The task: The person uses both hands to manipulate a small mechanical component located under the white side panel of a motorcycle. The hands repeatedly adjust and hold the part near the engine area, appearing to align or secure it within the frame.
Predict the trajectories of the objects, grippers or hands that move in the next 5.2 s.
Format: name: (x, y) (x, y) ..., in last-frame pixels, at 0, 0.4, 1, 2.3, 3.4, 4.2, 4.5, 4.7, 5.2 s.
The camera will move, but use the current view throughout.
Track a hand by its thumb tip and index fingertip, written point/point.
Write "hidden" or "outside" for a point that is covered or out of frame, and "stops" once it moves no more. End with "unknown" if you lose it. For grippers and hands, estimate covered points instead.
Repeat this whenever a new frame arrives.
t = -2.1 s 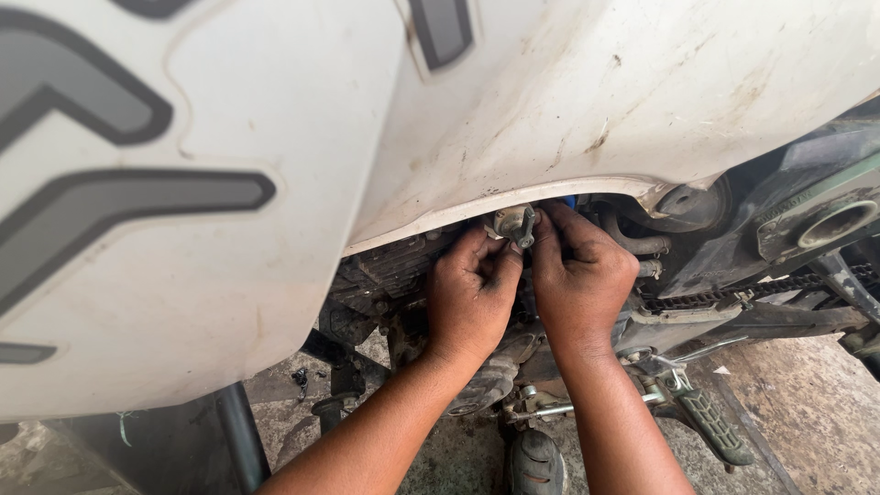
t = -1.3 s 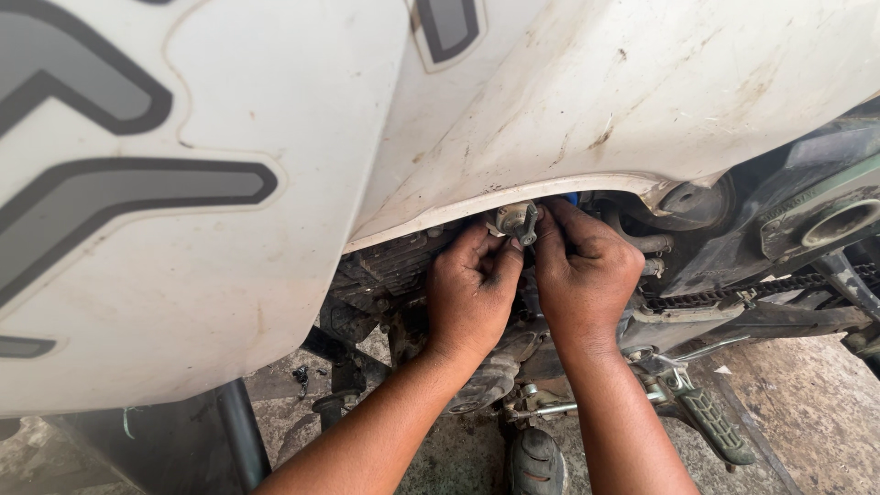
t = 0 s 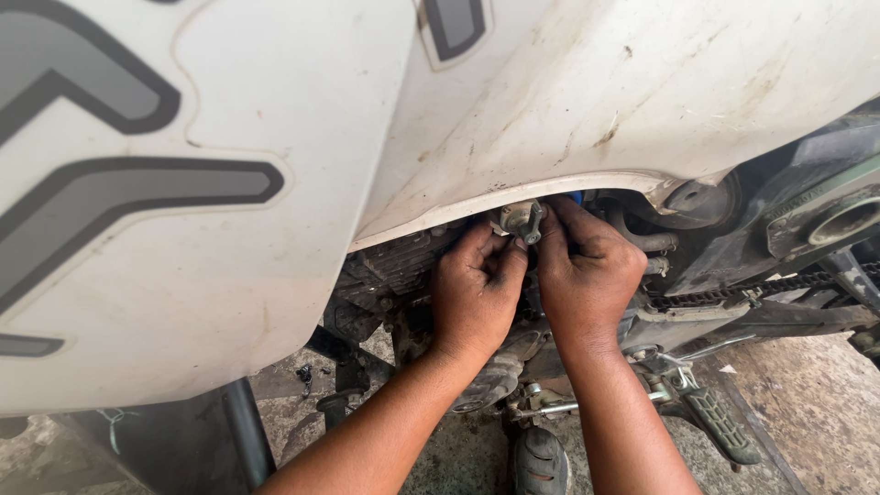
left hand: (523, 245)/(522, 237) (522, 247)/(519, 238) (521, 245)/(520, 235) (520, 244)/(518, 242) (520, 247)/(518, 241) (543, 259)/(517, 251) (544, 258)/(512, 240) (542, 259)/(515, 229) (533, 265)/(514, 228)
right hand: (551, 211)/(556, 195) (550, 210)/(555, 196) (550, 210)/(554, 195) (550, 212)/(553, 195) (550, 211)/(556, 193) (561, 268)/(573, 234) (554, 261)/(568, 217) (553, 266)/(569, 217) (545, 270)/(562, 219)

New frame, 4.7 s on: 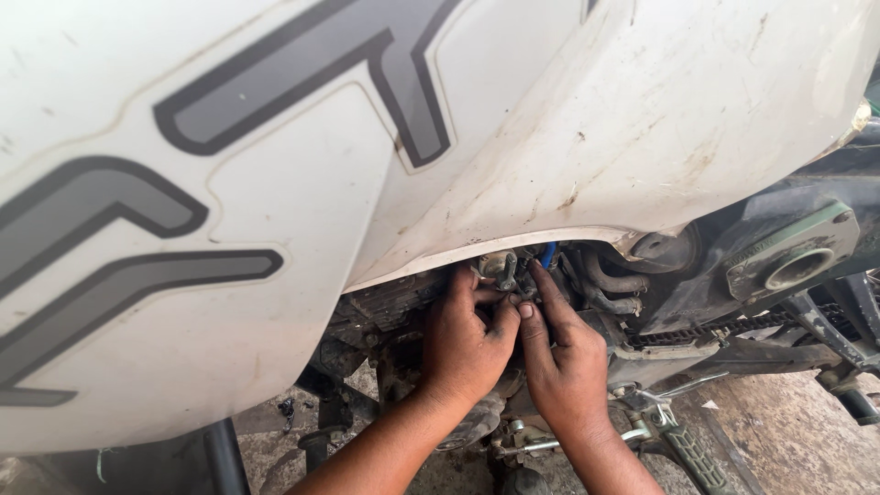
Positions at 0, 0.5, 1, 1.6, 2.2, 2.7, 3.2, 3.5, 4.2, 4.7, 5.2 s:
left hand: (515, 302)/(492, 273) (508, 307)/(491, 272) (501, 301)/(488, 274) stops

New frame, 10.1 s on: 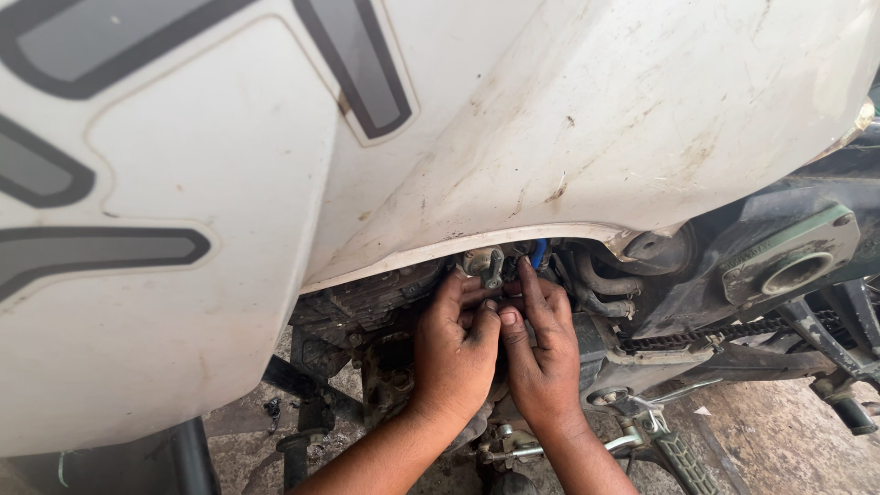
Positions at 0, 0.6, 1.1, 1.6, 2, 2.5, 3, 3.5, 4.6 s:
right hand: (505, 313)/(523, 265) (506, 313)/(524, 265) (507, 313)/(523, 266) (507, 312)/(521, 265) (509, 312)/(521, 267) (505, 310)/(522, 266) (507, 310)/(523, 266) (509, 309)/(524, 267) (522, 261)/(531, 249)

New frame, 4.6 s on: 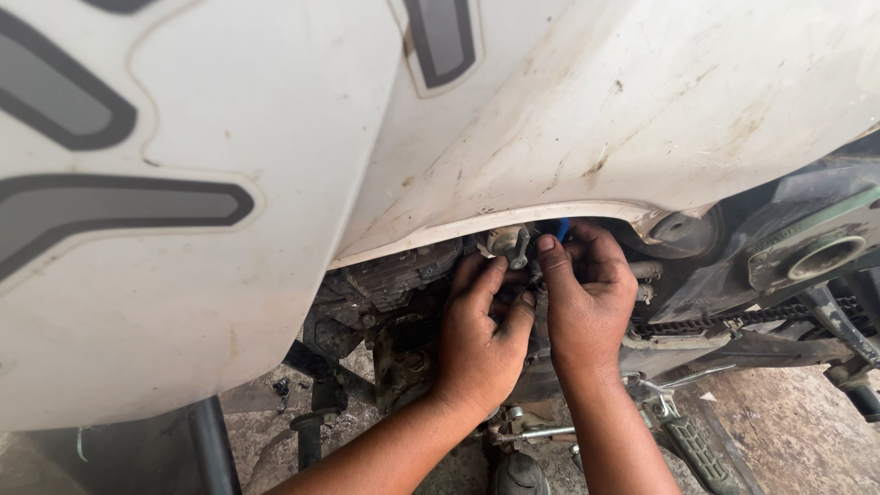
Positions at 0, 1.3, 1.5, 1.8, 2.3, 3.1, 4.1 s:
left hand: (528, 300)/(513, 264) (531, 299)/(524, 269) stops

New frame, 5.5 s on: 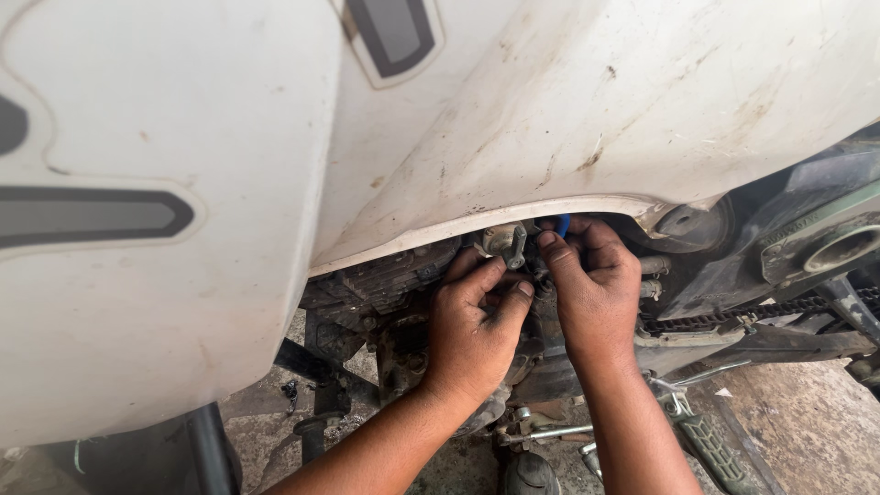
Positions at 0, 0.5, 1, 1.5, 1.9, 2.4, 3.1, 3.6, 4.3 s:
left hand: (528, 287)/(525, 282) (528, 286)/(524, 280) (528, 287)/(524, 281) (527, 283)/(520, 280) (526, 282)/(518, 275) (524, 281)/(518, 271) (548, 300)/(526, 278) (540, 293)/(533, 279) (537, 288)/(531, 281)
right hand: (549, 238)/(548, 226) (549, 236)/(547, 229) (549, 237)/(546, 230) (548, 236)/(547, 232) (554, 245)/(547, 226) (551, 246)/(545, 229) (543, 238)/(543, 231) (545, 234)/(546, 233) (546, 231)/(551, 244)

